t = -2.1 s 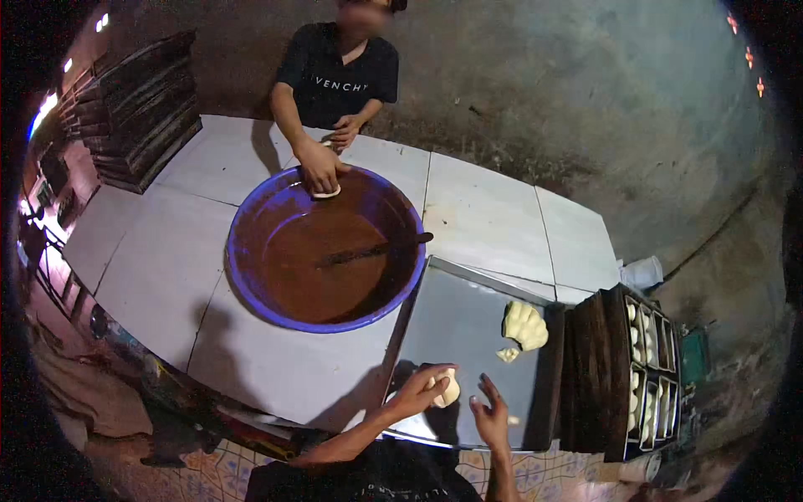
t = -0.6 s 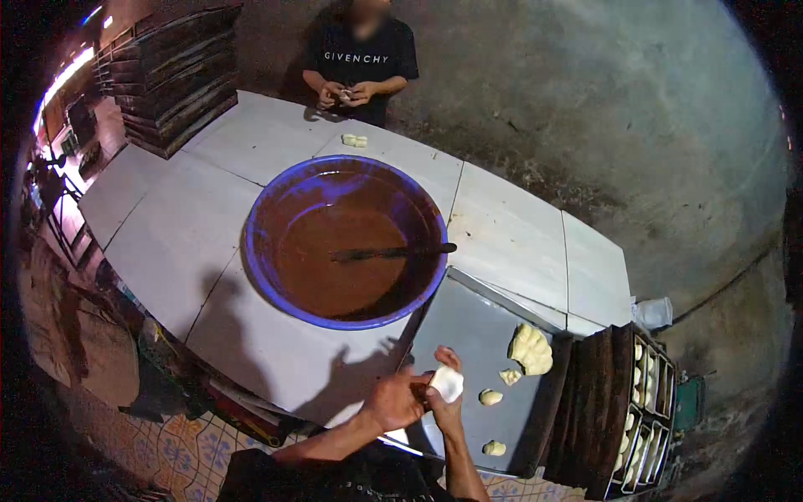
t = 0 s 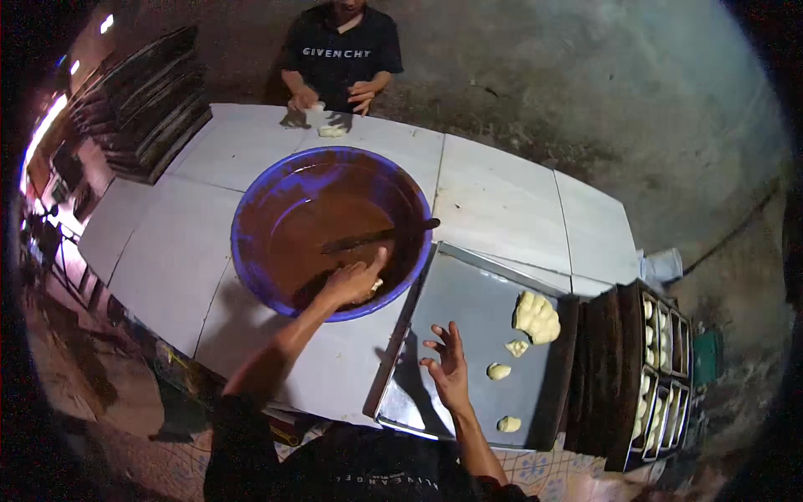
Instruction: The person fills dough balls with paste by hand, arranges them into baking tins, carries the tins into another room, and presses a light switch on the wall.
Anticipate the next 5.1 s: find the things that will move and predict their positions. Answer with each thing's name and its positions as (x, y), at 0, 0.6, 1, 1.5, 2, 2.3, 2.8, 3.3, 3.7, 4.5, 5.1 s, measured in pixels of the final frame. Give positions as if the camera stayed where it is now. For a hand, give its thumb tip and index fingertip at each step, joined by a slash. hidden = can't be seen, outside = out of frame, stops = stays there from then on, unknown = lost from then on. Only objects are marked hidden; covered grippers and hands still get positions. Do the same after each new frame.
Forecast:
pale dough ball: (375, 285) (430, 365) (433, 382) (446, 376) (458, 374) stops
pale dough ball: (498, 371) (498, 371) (498, 371) (498, 371) (465, 371) (440, 370) (400, 381) (425, 388) (418, 360) (448, 375) (430, 357)
small ragged dough scrap: (517, 348) (517, 348) (517, 348) (517, 348) (517, 348) (517, 348) (517, 346) (389, 140) (381, 154) hidden hidden
left hand: (382, 261)/(369, 281) (424, 376)/(426, 354) (430, 376)/(429, 374) (414, 375)/(417, 343) (413, 373)/(418, 361) (436, 372)/(436, 363) (394, 369)/(407, 368) (424, 373)/(433, 374) (405, 357)/(412, 338) (388, 349)/(441, 361) (394, 256)/(378, 266)
right hand: (431, 361)/(450, 323) (430, 380)/(432, 363) (438, 384)/(436, 378) (440, 380)/(441, 363) (475, 368)/(479, 361) (446, 367)/(444, 354) (510, 338)/(519, 331) (425, 163)/(430, 140) (427, 359)/(426, 341) (432, 391)/(437, 344) (432, 356)/(435, 324)

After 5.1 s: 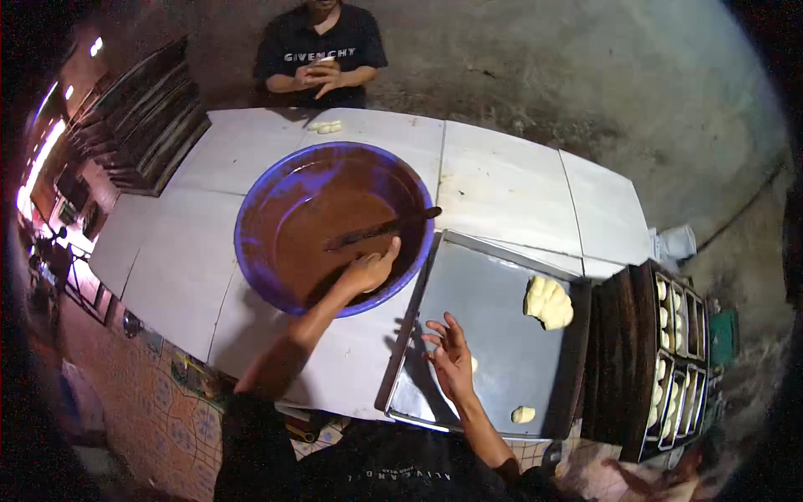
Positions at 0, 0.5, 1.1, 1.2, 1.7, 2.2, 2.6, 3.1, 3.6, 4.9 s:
pale dough ball: (473, 365) (473, 365) (473, 365) (472, 364) (466, 358) (569, 390) hidden hidden hidden hidden
pale dough ball: (439, 347) (425, 333) (439, 376) (442, 379) (475, 354) (566, 394) hidden hidden hidden hidden
pale dough ball: (523, 414) (523, 414) (523, 414) (523, 414) (523, 414) (523, 414) (523, 414) (500, 396) (470, 372) (424, 333)
left hand: (401, 247)/(387, 258) (401, 318)/(418, 322) (438, 362)/(436, 364) (441, 372)/(440, 364) (415, 367)/(423, 354) (417, 369)/(422, 357) (430, 372)/(436, 355) (438, 375)/(442, 362) (461, 376)/(462, 364) (395, 303)/(427, 314)
right hand: (442, 347)/(446, 314) (432, 352)/(433, 337) (449, 367)/(450, 356) (454, 370)/(461, 354) (473, 362)/(477, 342) (561, 403)/(592, 365) (690, 400)/(709, 399) (529, 416)/(546, 399) (468, 375)/(473, 363) (437, 342)/(432, 332)

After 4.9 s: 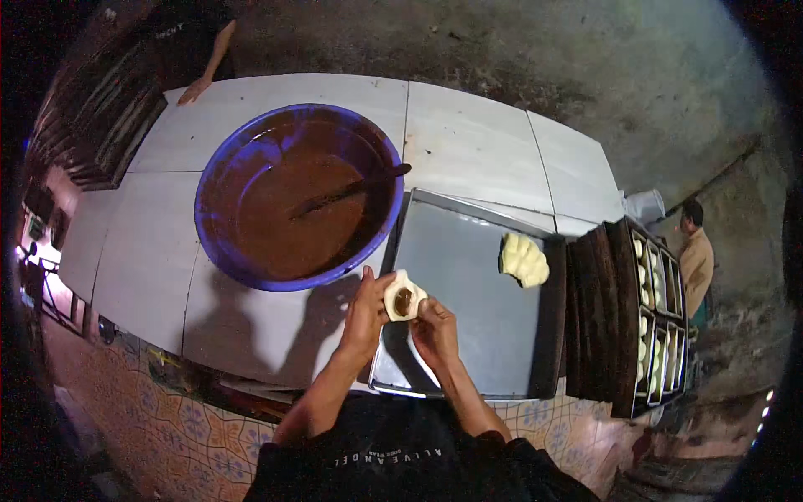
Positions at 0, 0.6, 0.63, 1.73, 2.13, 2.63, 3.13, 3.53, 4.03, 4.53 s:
pale dough ball: (403, 299) (431, 340) (432, 342) (455, 317) stops
pale dough ball: hidden hidden hidden (540, 278) (542, 346) (443, 347) (417, 298) (395, 257) (430, 322) (429, 351)
left hand: (370, 268)/(403, 278) (432, 329)/(426, 329) (431, 329)/(425, 330) (408, 339)/(412, 324) (437, 348)/(444, 331) (428, 340)/(431, 333) (363, 197)/(359, 197) (373, 226)/(397, 255) (421, 328)/(423, 311) (430, 343)/(422, 312)
right hand: (416, 307)/(410, 297) (430, 344)/(433, 329) (429, 346)/(432, 332) (538, 279)/(547, 275) (539, 351)/(548, 338) (442, 342)/(432, 327) (447, 332)/(433, 280) (431, 303)/(417, 284) (434, 326)/(436, 313) (436, 337)/(440, 319)

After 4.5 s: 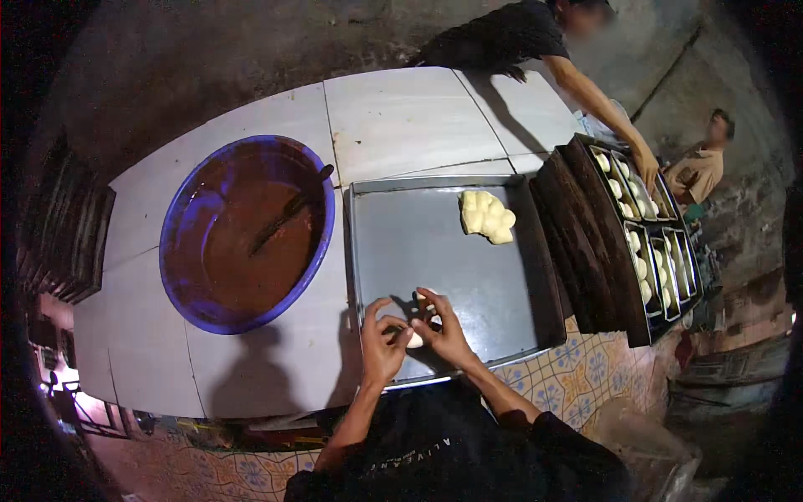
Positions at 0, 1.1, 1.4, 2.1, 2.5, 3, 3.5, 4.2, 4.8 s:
pale dough ball: (420, 297) (649, 271) (677, 284) hidden hidden hidden hidden hidden hidden
pale dough ball: (414, 338) (639, 281) (677, 289) hidden hidden hidden hidden hidden hidden
pale dough ball: hidden hidden hidden (495, 235) (427, 324) (413, 326) (296, 280) (385, 311) (411, 339)
left hand: (412, 329)/(393, 302) (372, 331)/(374, 322) (372, 328)/(373, 320) (380, 331)/(383, 325) (415, 338)/(409, 318) (369, 316)/(403, 312) (304, 226)/(305, 228) (390, 318)/(379, 299) (407, 336)/(392, 308)
right hand: (417, 321)/(416, 302) (631, 288)/(651, 259) (677, 278)/(689, 275) (479, 241)/(490, 231) (431, 330)/(431, 311) (396, 342)/(392, 301) (389, 323)/(385, 274) (402, 327)/(393, 307) (406, 330)/(401, 310)

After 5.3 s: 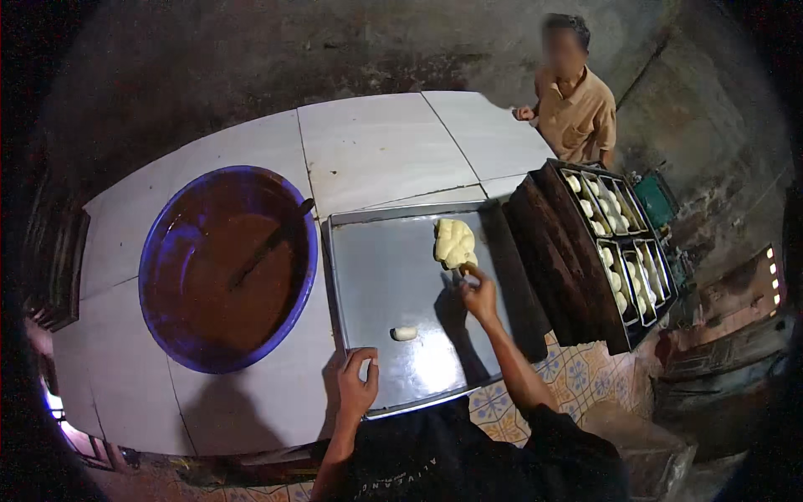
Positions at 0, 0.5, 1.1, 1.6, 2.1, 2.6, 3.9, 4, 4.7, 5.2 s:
pale dough ball: (403, 334) (403, 334) hidden hidden hidden hidden (562, 303) (634, 263) hidden hidden
pale dough ball: (462, 261) (425, 343) (393, 348) (283, 313) (366, 323) (389, 352) (567, 317) (637, 275) hidden hidden
left hand: (372, 361)/(373, 354) (384, 356)/(382, 344) (334, 355)/(379, 335) (292, 258)/(281, 257) (347, 321)/(351, 313) (391, 352)/(388, 352) (363, 361)/(364, 352) (362, 363)/(362, 353) (369, 374)/(366, 365) (376, 366)/(376, 357)
right hand: (459, 283)/(462, 265) (425, 350)/(423, 326) (389, 364)/(365, 326) (388, 349)/(371, 306) (380, 331)/(374, 322) (395, 354)/(391, 343) (560, 329)/(566, 280) (627, 280)/(642, 250) (690, 242)/(696, 232) (446, 266)/(460, 255)

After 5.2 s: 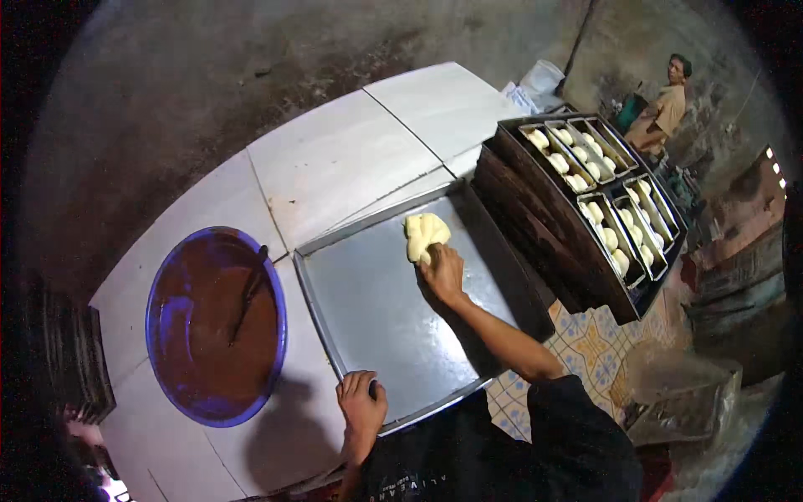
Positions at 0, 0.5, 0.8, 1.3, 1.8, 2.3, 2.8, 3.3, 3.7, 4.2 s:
pale dough ball: (425, 256) (387, 353) (376, 377) (353, 365) (332, 353) (380, 364) (390, 380) (389, 336) stops
pale dough ball: hidden hidden hidden hidden (414, 254) (414, 254) (414, 254) (414, 254) (447, 337) (396, 367)
clump of pale dough portions: (427, 233) (427, 233) (427, 233) (427, 233) (427, 233) (427, 233) (427, 233) (427, 233) (426, 277) (421, 284)
left hand: (376, 386)/(373, 378) (382, 372)/(369, 355) (366, 373)/(368, 369) (250, 311)/(258, 305) (273, 340)/(321, 331) (377, 373)/(371, 362) (390, 376)/(370, 357) (367, 382)/(361, 371) (371, 379)/(364, 365) (393, 374)/(389, 363)
right hand: (420, 267)/(432, 252) (388, 361)/(386, 341) (369, 372)/(357, 356) (368, 389)/(339, 334) (362, 350)/(348, 344) (387, 359)/(381, 352) (386, 370)/(375, 352) (436, 252)/(442, 235) (439, 341)/(444, 330) (399, 363)/(393, 346)

